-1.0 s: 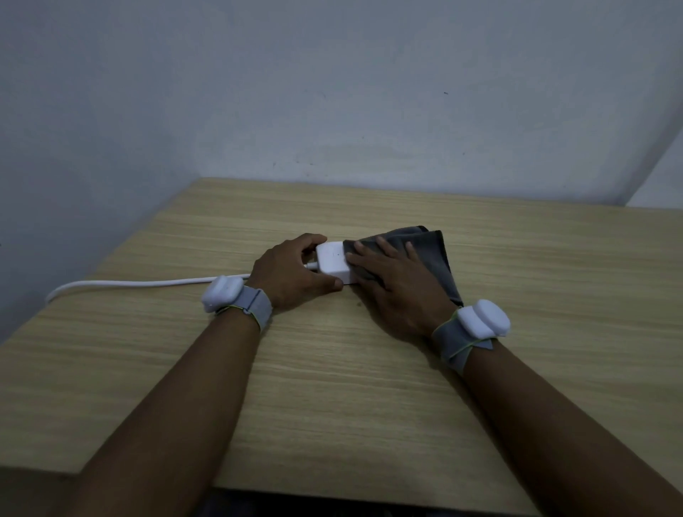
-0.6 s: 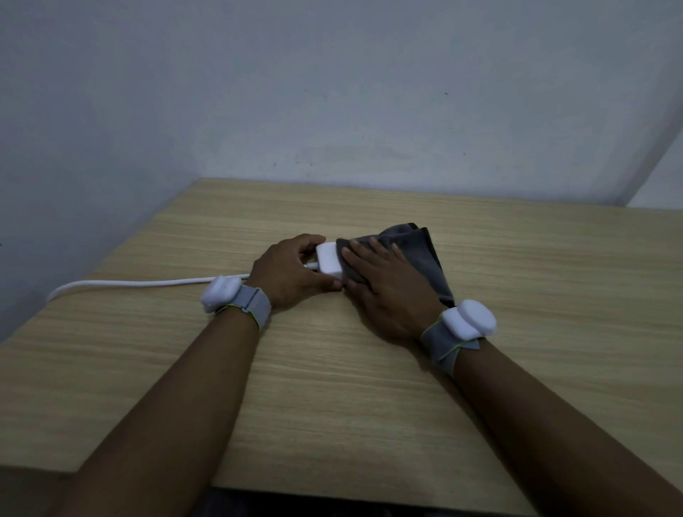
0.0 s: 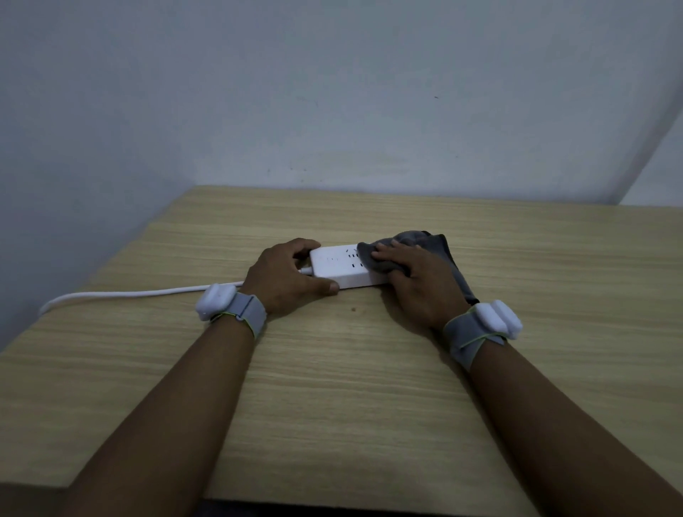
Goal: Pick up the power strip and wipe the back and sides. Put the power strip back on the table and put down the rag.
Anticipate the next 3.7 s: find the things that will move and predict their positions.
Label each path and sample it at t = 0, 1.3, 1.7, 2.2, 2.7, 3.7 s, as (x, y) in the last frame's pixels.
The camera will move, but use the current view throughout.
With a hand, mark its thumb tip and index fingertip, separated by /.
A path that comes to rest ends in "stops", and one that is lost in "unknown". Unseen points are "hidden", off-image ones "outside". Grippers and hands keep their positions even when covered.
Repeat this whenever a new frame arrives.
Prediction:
white power strip: (359, 264) (351, 194) (351, 194) (351, 188) stops
dark gray rag: (420, 256) (417, 213) (418, 213) (412, 208) (385, 205) (378, 244)
left hand: (338, 285)/(321, 243) (325, 206)/(314, 179) (327, 202)/(317, 178) (402, 182)/(406, 160) (375, 165)/(368, 161) (369, 225)/(364, 219)
right hand: (394, 270)/(376, 247) (430, 193)/(421, 186) (430, 194)/(422, 187) (419, 184)/(413, 173) (409, 179)/(408, 167) (377, 226)/(382, 218)

